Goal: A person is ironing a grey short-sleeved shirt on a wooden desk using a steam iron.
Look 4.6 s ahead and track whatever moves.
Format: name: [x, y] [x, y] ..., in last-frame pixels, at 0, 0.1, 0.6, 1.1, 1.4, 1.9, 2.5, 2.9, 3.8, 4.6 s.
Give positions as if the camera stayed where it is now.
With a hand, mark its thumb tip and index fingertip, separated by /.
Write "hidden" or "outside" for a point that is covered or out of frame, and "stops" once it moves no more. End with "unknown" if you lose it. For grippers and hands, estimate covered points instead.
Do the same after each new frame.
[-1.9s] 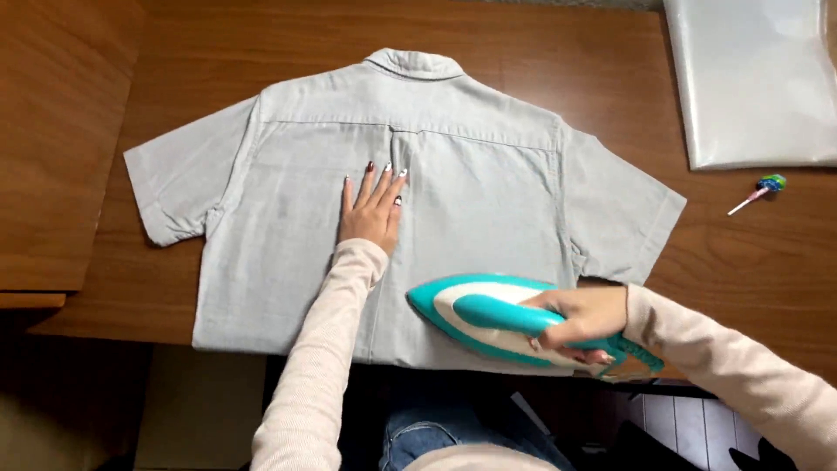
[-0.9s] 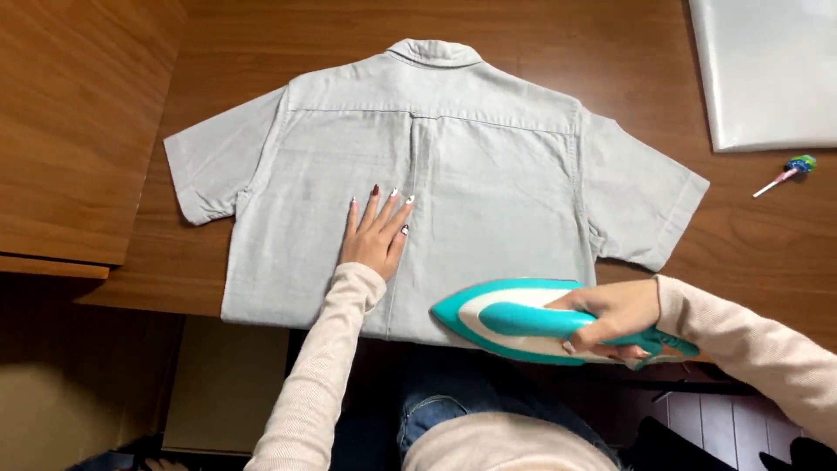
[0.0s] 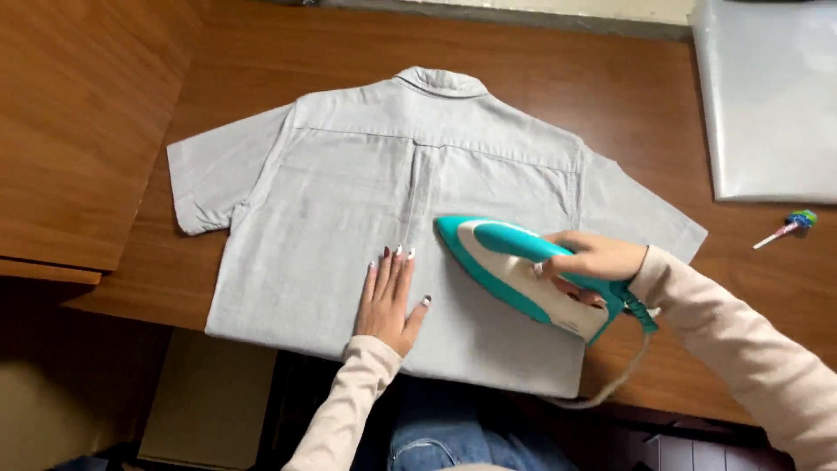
teal and white steam iron: [534, 272] [528, 244] [508, 276] [504, 241] [494, 233] [499, 240] [471, 264] [507, 304] [501, 377] [539, 398]
left hand: [429, 303]/[412, 258] [432, 308]/[422, 264] [417, 212]/[415, 182] [475, 202]/[477, 169] [451, 179]/[461, 154] [456, 205]/[454, 170] [429, 244]/[430, 211] [433, 259]/[426, 224] [421, 323]/[414, 279] [462, 334]/[449, 292]
right hand: [541, 277]/[548, 285] [532, 238]/[539, 245] [501, 271]/[506, 284] [511, 223]/[503, 232] [498, 220]/[492, 220] [507, 223]/[496, 230] [455, 232]/[455, 259] [510, 260]/[509, 272] [501, 337]/[498, 342] [542, 368]/[537, 376]

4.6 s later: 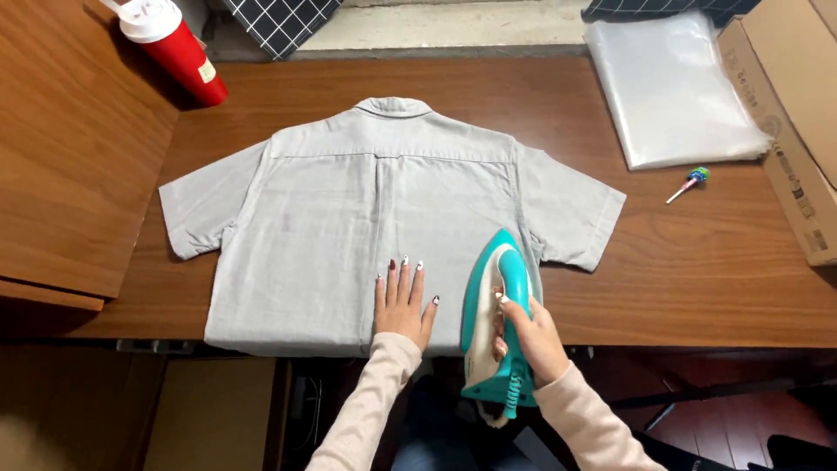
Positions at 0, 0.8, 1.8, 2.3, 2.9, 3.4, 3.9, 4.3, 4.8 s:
teal and white steam iron: [500, 322] [487, 281] [467, 262] [458, 272] [416, 215] [461, 235] [397, 237] [457, 229] [415, 216]
left hand: [437, 301]/[422, 268] [441, 269]/[435, 237] [433, 265]/[426, 234] [416, 238]/[415, 215] [385, 194]/[390, 168] [397, 217]/[406, 191] [391, 203]/[399, 178] [396, 211]/[405, 187] [394, 203]/[396, 174]
right hand: [498, 296]/[496, 306] [485, 254]/[483, 264] [464, 232]/[466, 247] [454, 250]/[452, 259] [413, 196]/[414, 206] [470, 202]/[468, 213] [393, 212]/[398, 221] [464, 194]/[464, 204] [412, 202]/[414, 208]

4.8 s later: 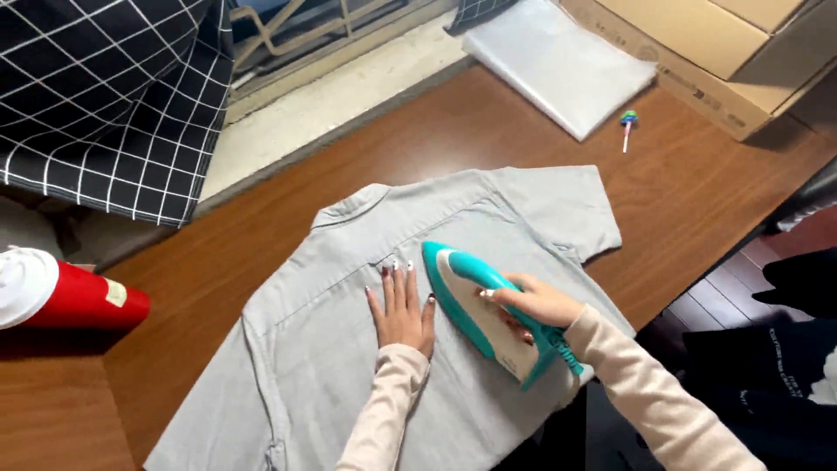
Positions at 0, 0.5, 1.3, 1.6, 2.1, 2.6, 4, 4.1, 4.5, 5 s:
teal and white steam iron: [497, 311] [505, 306] [529, 344] [574, 413] [503, 341] [576, 408] [609, 423] [573, 398] [478, 315] [538, 382]
left hand: [433, 300]/[412, 270] [420, 293]/[399, 266] [481, 385]/[459, 354] [477, 386]/[458, 355] [449, 363]/[428, 335] [446, 358]/[429, 330] [450, 299]/[441, 263] [450, 300]/[436, 264] [437, 298]/[417, 264] [440, 293]/[415, 265]
right hand: [486, 300]/[488, 303] [492, 285]/[491, 290] [517, 319]/[510, 323] [558, 401]/[559, 404] [489, 321]/[476, 326] [563, 398]/[555, 397] [607, 417]/[590, 414] [576, 391]/[555, 389] [477, 302]/[478, 309] [543, 382]/[546, 390]

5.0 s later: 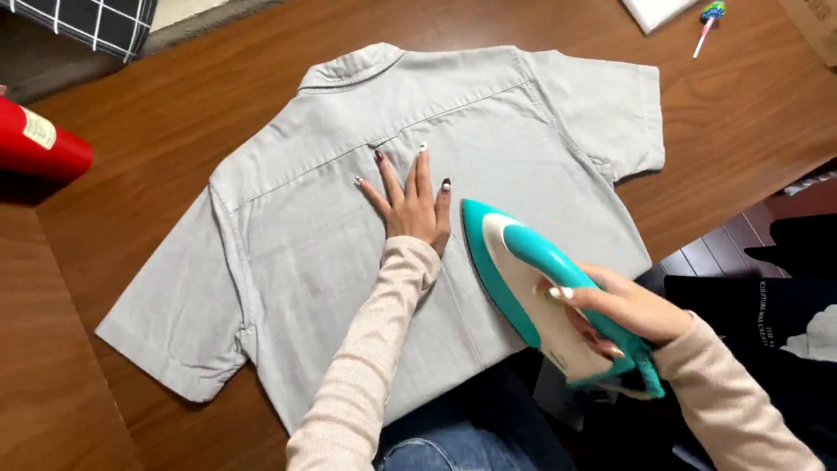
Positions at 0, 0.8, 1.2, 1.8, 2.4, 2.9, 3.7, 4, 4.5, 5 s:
teal and white steam iron: [549, 296] [508, 251] [585, 354] [508, 226] [577, 299] [570, 249] [566, 193] [630, 259] [562, 189] [513, 231]
left hand: [448, 187]/[423, 149] [437, 192]/[425, 153] [439, 196]/[419, 153] [429, 199]/[426, 149] [443, 176]/[431, 137] [489, 174]/[472, 136] [492, 180]/[487, 143] [494, 180]/[485, 145] [494, 170]/[466, 138] [447, 171]/[421, 130]
right hand: [556, 296]/[555, 305] [510, 235]/[509, 244] [590, 357]/[586, 361] [507, 204]/[506, 217] [573, 284]/[568, 290] [567, 223]/[550, 231] [562, 160]/[559, 174] [633, 238]/[627, 253] [554, 153]/[550, 168] [501, 205]/[503, 218]

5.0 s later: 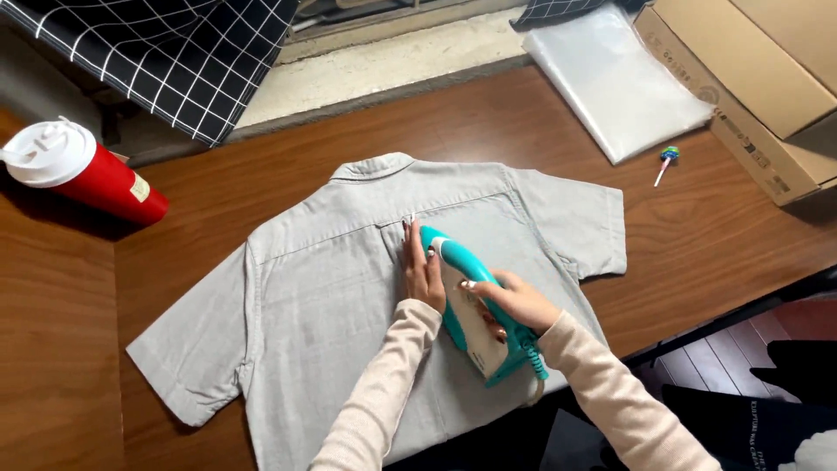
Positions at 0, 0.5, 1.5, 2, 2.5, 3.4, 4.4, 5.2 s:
teal and white steam iron: [476, 307] [512, 284] [503, 346] [565, 352] [506, 396] [609, 324] [575, 192] [567, 181]
left hand: [431, 253]/[416, 220] [470, 264]/[447, 237] [461, 306]/[438, 265] [500, 344]/[472, 301] [463, 342]/[450, 298] [506, 254]/[501, 224] [525, 211]/[516, 182] [523, 210]/[514, 181]
right hand: [467, 285]/[471, 296] [512, 251]/[508, 260] [498, 323]/[496, 332] [566, 326]/[568, 340] [502, 382]/[502, 389] [617, 306]/[603, 311] [578, 172]/[575, 181] [567, 154]/[570, 166]

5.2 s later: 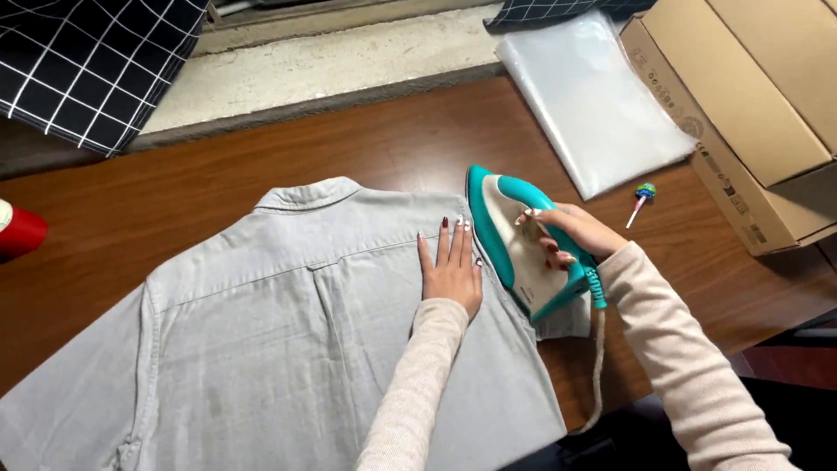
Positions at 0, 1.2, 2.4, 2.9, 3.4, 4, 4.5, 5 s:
teal and white steam iron: [527, 243] [549, 283] [581, 313] [527, 249] [573, 304] [531, 257] [567, 301] [545, 280]
right hand: [529, 213]/[532, 225] [553, 262]/[553, 271] [598, 302]/[578, 308] [531, 222]/[532, 233] [581, 289]/[583, 303] [534, 229]/[534, 240] [580, 287]/[578, 294] [553, 260]/[554, 273]

